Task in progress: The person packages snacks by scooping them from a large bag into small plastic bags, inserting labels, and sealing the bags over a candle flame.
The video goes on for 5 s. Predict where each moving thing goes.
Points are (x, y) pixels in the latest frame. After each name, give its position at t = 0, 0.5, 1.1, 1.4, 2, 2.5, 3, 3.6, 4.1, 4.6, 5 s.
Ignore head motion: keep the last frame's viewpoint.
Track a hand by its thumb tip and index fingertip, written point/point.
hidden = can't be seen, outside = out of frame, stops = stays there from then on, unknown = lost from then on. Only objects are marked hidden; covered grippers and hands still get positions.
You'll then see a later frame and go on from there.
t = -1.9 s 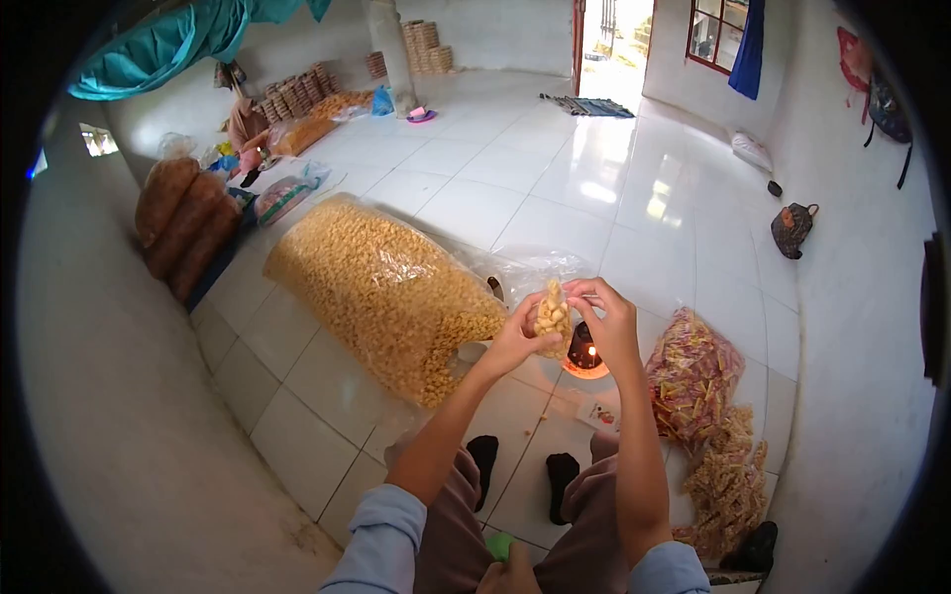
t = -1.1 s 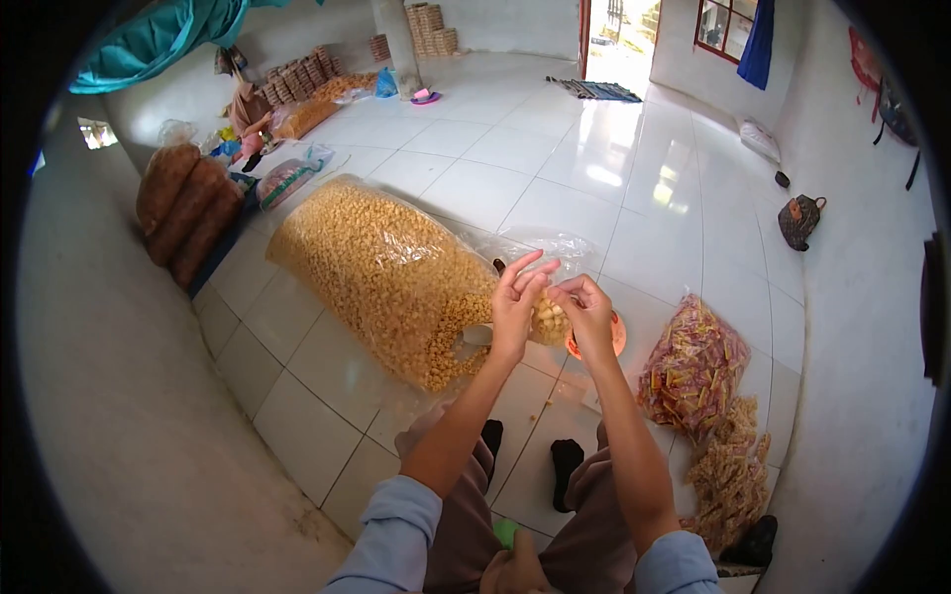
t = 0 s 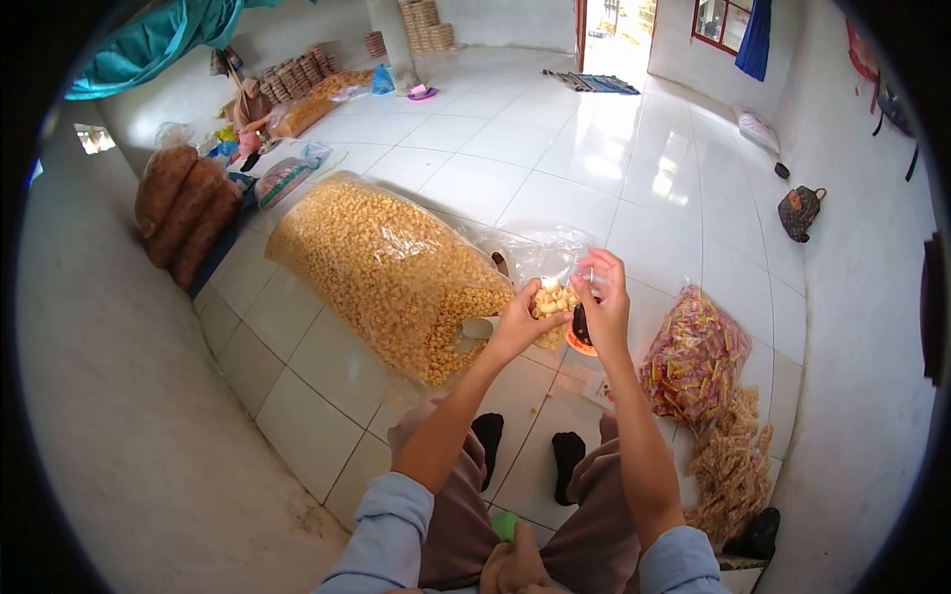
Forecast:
small clear plastic bag of snacks: (553, 304) (503, 296) (453, 353) (447, 349) (460, 330) (464, 320) (465, 323) (465, 321) (475, 336) (472, 327) (527, 296)
white plastic scoop: (477, 328) (480, 334) (482, 337) (491, 311) (487, 294) (489, 292) (497, 326) (483, 326) stops
left hand: (568, 317)/(556, 293) (519, 317)/(497, 284) (463, 349)/(450, 348) (461, 347)/(445, 344) (471, 333)/(456, 326) (474, 325)/(456, 315) (467, 326)/(459, 321) (463, 311)/(462, 310) (466, 321)/(467, 327) (462, 310)/(463, 312) (529, 281)/(525, 269)
right hand: (575, 275)/(581, 268) (522, 274)/(519, 264) (490, 335)/(488, 314) (495, 313)/(486, 295) (493, 290)/(481, 266) (491, 281)/(470, 265) (472, 312)/(473, 292) (467, 305)/(466, 303) (474, 315)/(475, 321) (473, 306)/(474, 307) (532, 273)/(537, 272)

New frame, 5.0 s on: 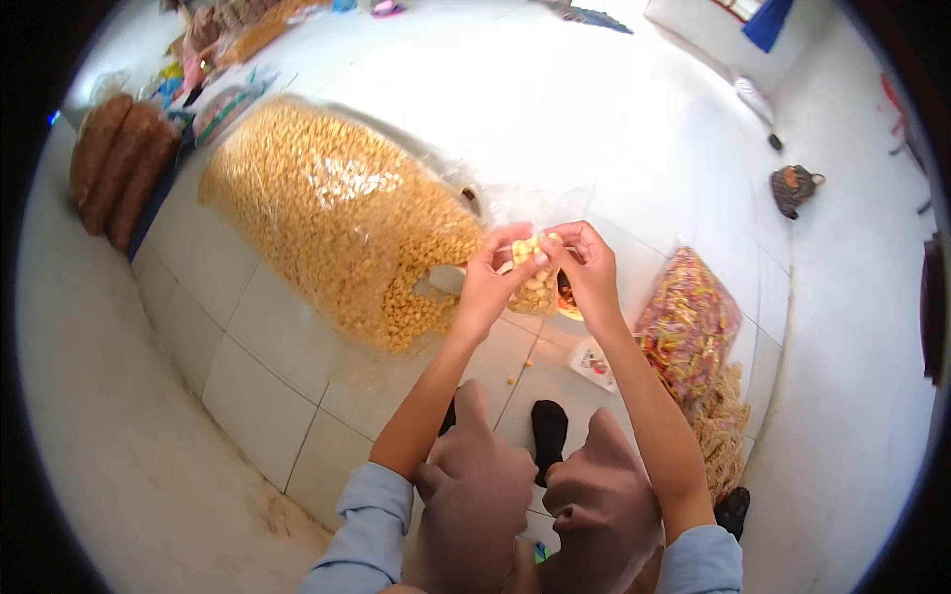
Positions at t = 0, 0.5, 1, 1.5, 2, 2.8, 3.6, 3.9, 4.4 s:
small clear plastic bag of snacks: (532, 273) (724, 358) (683, 359) (629, 355) (651, 355) (671, 355) (735, 375) (685, 343) (679, 355)
red and yellow label sachet: hidden hidden hidden hidden hidden (709, 353) (764, 379) (708, 337) hidden
left hand: (538, 253)/(530, 233) (734, 336)/(728, 318) (684, 377)/(689, 357) (637, 367)/(634, 355) (662, 369)/(658, 354) (673, 371)/(675, 354) (726, 397)/(730, 343) (681, 366)/(683, 316) (682, 383)/(689, 328)
right hand: (544, 242)/(548, 239) (778, 316)/(778, 310) (703, 350)/(704, 348) (640, 372)/(644, 370) (660, 387)/(659, 385) (709, 360)/(705, 354) (783, 368)/(781, 358) (724, 332)/(725, 328) (700, 342)/(698, 335)

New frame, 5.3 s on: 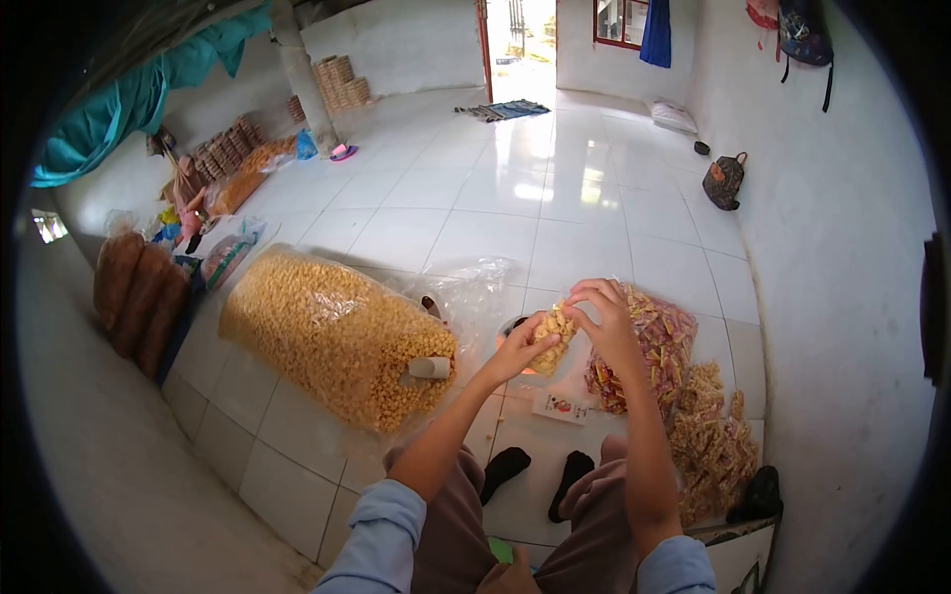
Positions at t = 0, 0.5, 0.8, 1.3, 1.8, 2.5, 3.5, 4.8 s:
small clear plastic bag of snacks: (551, 340) (552, 343) (553, 342) (537, 329) (462, 318) (421, 383) (413, 381) (405, 369)
left hand: (559, 335)/(562, 322) (563, 329)/(564, 316) (566, 333)/(566, 314) (539, 313)/(539, 301) (464, 315)/(460, 302) (410, 372)/(410, 374) (399, 374)/(402, 373) (394, 362)/(395, 361)
right hand: (571, 307)/(577, 302) (572, 314)/(579, 310) (565, 320)/(565, 306) (552, 312)/(549, 305) (461, 332)/(469, 312) (415, 373)/(417, 371) (409, 368)/(409, 371) (404, 356)/(403, 354)

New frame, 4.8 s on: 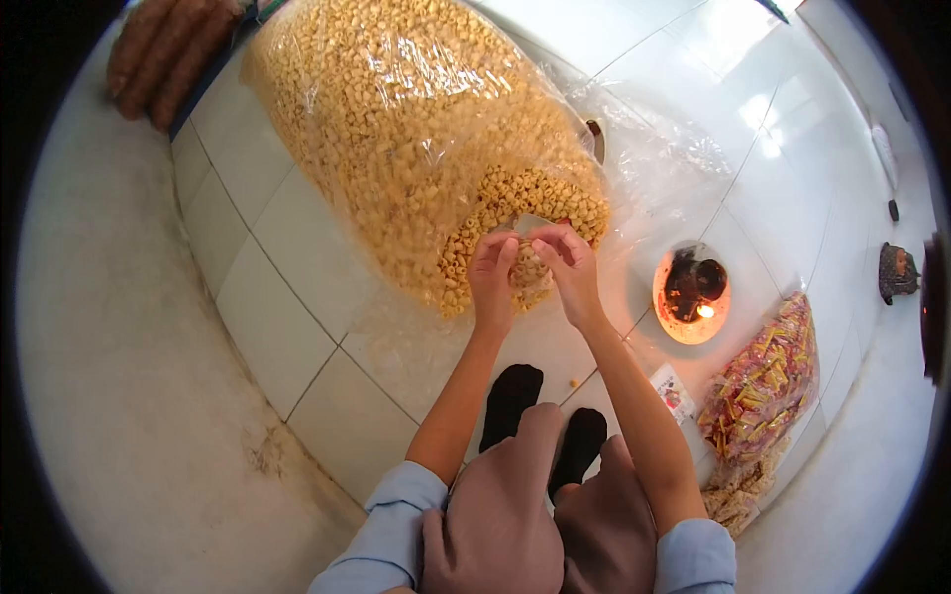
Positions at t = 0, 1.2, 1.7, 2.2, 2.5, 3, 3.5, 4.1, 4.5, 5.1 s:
small clear plastic bag of snacks: (528, 267) (759, 491) (772, 504) (752, 520) (762, 469) (776, 496) (792, 487) (807, 509) (807, 515) (779, 521)
red and yellow label sachet: hidden (819, 456) (822, 471) (803, 487) (770, 462) (795, 485) (799, 481) (812, 506) (808, 513) (792, 512)
left hand: (512, 242)/(513, 237) (844, 444)/(829, 433) (844, 447)/(839, 436) (826, 461)/(819, 447) (799, 403)/(788, 405) (845, 465)/(847, 420) (841, 459)/(845, 430) (853, 468)/(858, 457) (837, 469)/(856, 443) (812, 481)/(826, 470)
right hand: (537, 244)/(535, 234) (774, 500)/(805, 423) (850, 462)/(839, 444) (845, 473)/(867, 454) (755, 464)/(813, 470) (838, 461)/(846, 445) (851, 461)/(848, 434) (864, 483)/(868, 464) (860, 502)/(870, 487) (842, 488)/(853, 481)

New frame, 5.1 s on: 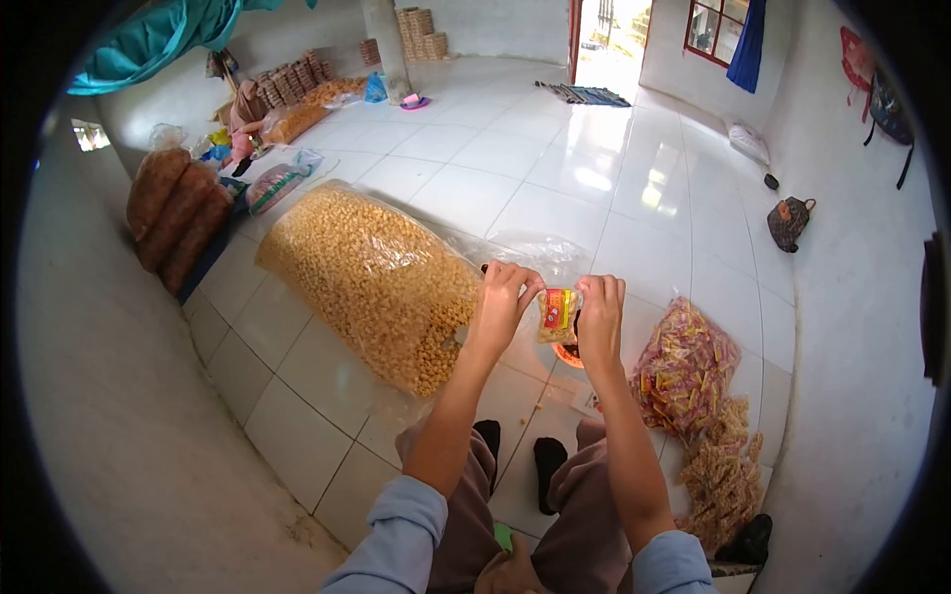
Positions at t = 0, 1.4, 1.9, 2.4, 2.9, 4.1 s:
small clear plastic bag of snacks: (559, 316) (583, 374) (587, 372) (591, 367) (591, 363) (593, 357)
red and yellow label sachet: (559, 309) (581, 366) (584, 365) (586, 359) (587, 356) (593, 355)
left hand: (536, 287)/(534, 280) (574, 351)/(576, 354) (572, 353)/(573, 356) (571, 350)/(572, 353) (572, 348)/(572, 351) (590, 358)/(580, 358)
right hand: (584, 290)/(584, 283) (591, 348)/(589, 351) (589, 351)/(587, 353) (590, 346)/(587, 348) (591, 345)/(589, 346) (603, 357)/(603, 351)

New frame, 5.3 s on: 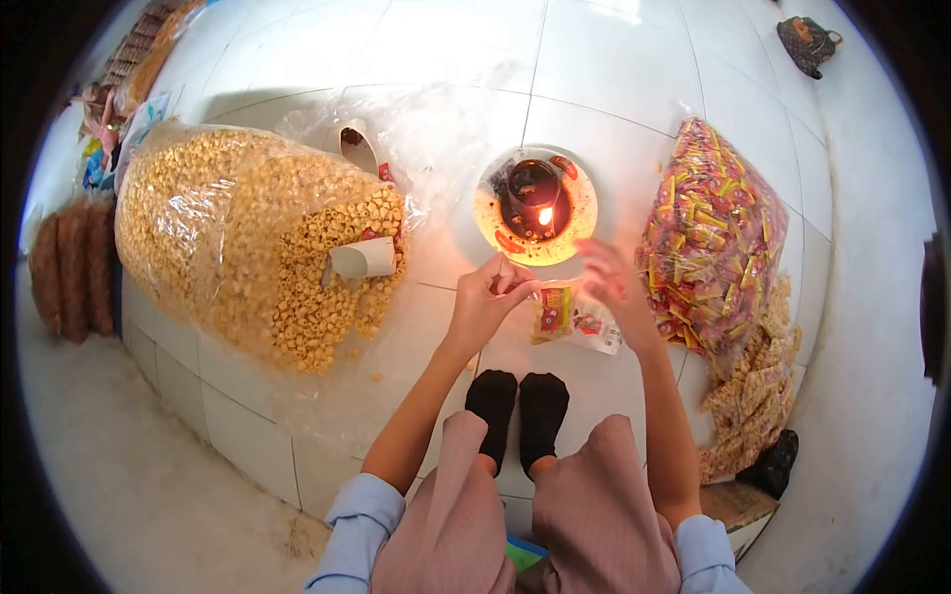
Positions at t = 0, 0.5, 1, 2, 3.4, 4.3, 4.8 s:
small clear plastic bag of snacks: (554, 312) (553, 288) (551, 277) (547, 268) outside (796, 460) (769, 412)
red and yellow label sachet: (556, 307) (554, 275) (555, 265) (550, 251) outside (816, 445) (780, 406)
left hand: (531, 282)/(497, 290) (532, 253)/(536, 251) (536, 241)/(537, 241) (529, 230)/(531, 233) outside (816, 451)/(807, 400) (780, 409)/(775, 394)
right hand: (601, 259)/(593, 246) (570, 249)/(568, 250) (582, 244)/(577, 246) (578, 229)/(573, 232) outside (846, 448)/(843, 438) (776, 419)/(775, 411)

